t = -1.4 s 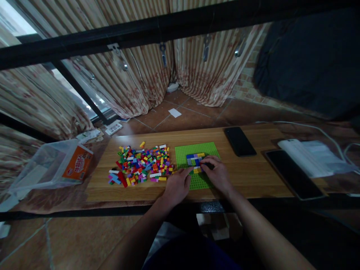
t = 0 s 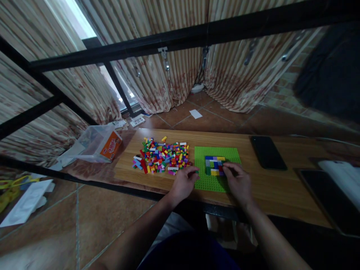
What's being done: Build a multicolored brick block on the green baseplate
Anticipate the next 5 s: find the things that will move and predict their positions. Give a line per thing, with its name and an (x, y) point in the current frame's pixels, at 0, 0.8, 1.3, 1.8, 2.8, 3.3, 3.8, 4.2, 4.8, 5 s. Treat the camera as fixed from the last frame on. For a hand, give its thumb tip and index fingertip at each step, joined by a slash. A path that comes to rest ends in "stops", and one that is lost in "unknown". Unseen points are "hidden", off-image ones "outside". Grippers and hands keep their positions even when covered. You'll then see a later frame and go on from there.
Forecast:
small yellow brick: hidden hidden hidden hidden hidden hidden hidden hidden (204, 170) (207, 179)
left hand: (196, 175)/(200, 171) (209, 168)/(213, 167) (211, 167)/(215, 168) (214, 168)/(215, 170) (208, 166)/(212, 164) (175, 164)/(180, 162) (180, 155)/(183, 151) (179, 153)/(183, 154) (202, 168)/(203, 169) (207, 177)/(206, 180)
right hand: (225, 168)/(222, 167) (225, 168)/(222, 167) (225, 168)/(221, 167) (225, 168)/(221, 167) (224, 168)/(221, 168) (224, 168)/(221, 168) (224, 169)/(221, 168) (224, 168)/(221, 168) (210, 177)/(209, 169) (207, 182)/(203, 178)

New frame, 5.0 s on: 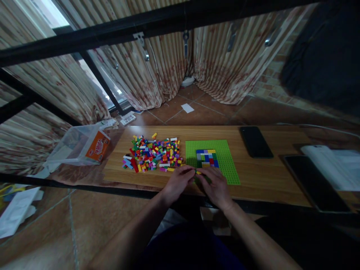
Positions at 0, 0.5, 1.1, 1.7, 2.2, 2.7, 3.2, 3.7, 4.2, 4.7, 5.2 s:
small yellow brick: (198, 173) (192, 182) (183, 174) hidden hidden hidden hidden hidden hidden hidden hidden
left hand: (197, 171)/(197, 174) (191, 179)/(188, 183) (169, 173)/(171, 172) (197, 164)/(202, 163) (202, 161)/(206, 162) (201, 161)/(206, 161) (196, 167)/(203, 162) (196, 170)/(203, 163) (198, 170)/(203, 165) (193, 170)/(201, 162) (195, 171)/(202, 164)
right hand: (197, 176)/(194, 172) (191, 184)/(189, 184) (181, 175)/(180, 175) (223, 160)/(222, 160) (222, 162)/(219, 161) (220, 163)/(217, 162) (213, 166)/(206, 162) (211, 167)/(204, 162) (211, 168)/(203, 162) (212, 164)/(205, 160) (204, 156)/(204, 158)

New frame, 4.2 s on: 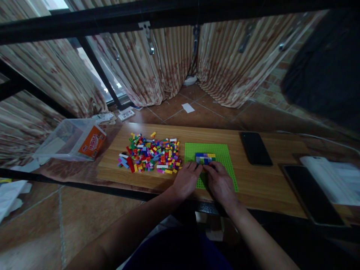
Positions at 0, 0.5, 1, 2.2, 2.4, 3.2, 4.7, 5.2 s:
right hand: (210, 172)/(202, 166) (211, 169)/(204, 164) (203, 160)/(204, 162) (204, 159)/(205, 161) (203, 159)/(205, 160) (204, 166)/(205, 163) (214, 160)/(216, 161) (208, 165)/(213, 161)

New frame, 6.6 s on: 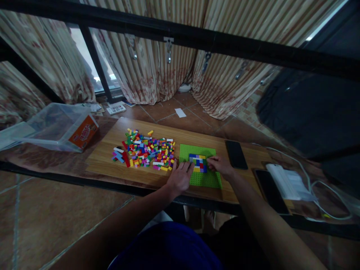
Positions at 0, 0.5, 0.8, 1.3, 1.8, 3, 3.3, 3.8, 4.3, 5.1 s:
right hand: (206, 159)/(206, 163) (201, 157)/(204, 158) (201, 158)/(204, 158) (199, 158)/(203, 158) (208, 154)/(208, 158) (205, 171)/(207, 173) (204, 171)/(207, 174) (202, 163)/(208, 173) (199, 164)/(208, 173) (215, 165)/(213, 171)

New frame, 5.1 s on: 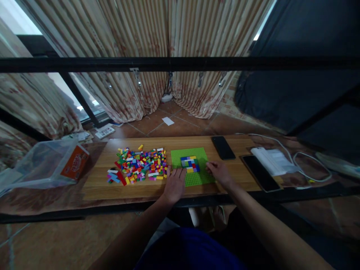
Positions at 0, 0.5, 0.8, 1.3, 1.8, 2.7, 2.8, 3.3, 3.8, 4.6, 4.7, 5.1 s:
left hand: (182, 178)/(186, 171) (182, 177)/(186, 170) (181, 177)/(185, 168) (182, 177)/(188, 165) (180, 177)/(188, 165) (146, 206)/(154, 200) (139, 204)/(147, 198) (104, 190)/(100, 181) (104, 173)/(105, 166) (107, 170)/(109, 166) (107, 170)/(109, 166) (104, 172)/(103, 167)
right hand: (205, 163)/(205, 169) (217, 179)/(215, 180) (216, 173)/(215, 175) (216, 174)/(216, 175) (216, 173)/(216, 175) (203, 167)/(204, 167) (189, 167)/(190, 162) (184, 168)/(185, 159) (142, 174)/(142, 168) (155, 168)/(154, 165) (155, 169)/(154, 166) (153, 182)/(154, 171)

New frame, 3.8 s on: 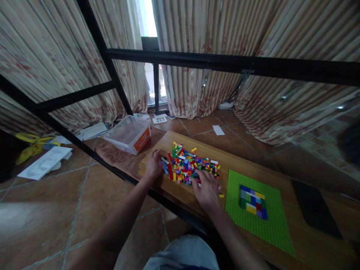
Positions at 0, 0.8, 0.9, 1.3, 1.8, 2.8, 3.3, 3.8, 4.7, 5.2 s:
small green brick: hidden hidden hidden (214, 195) (205, 215) (208, 211) (212, 216) (213, 225) (193, 189) hidden
handful of small colored bricks: hidden (207, 185) (207, 185) (209, 193) (206, 222) (212, 219) (218, 226) hidden hidden hidden
left hand: (159, 157)/(161, 151) (162, 155)/(164, 152) (162, 155)/(164, 152) (163, 157)/(162, 152) (204, 220)/(206, 219) (217, 221)/(212, 218) (215, 225)/(214, 218) (209, 229)/(214, 228) (192, 193)/(195, 190) (191, 184)/(195, 178)
right hand: (194, 178)/(194, 171) (213, 181)/(211, 176) (212, 183)/(210, 177) (208, 196)/(208, 183) (201, 222)/(202, 214) (216, 217)/(212, 219) (223, 217)/(215, 219) (216, 219)/(211, 229) (199, 175)/(199, 175) (197, 169)/(196, 166)

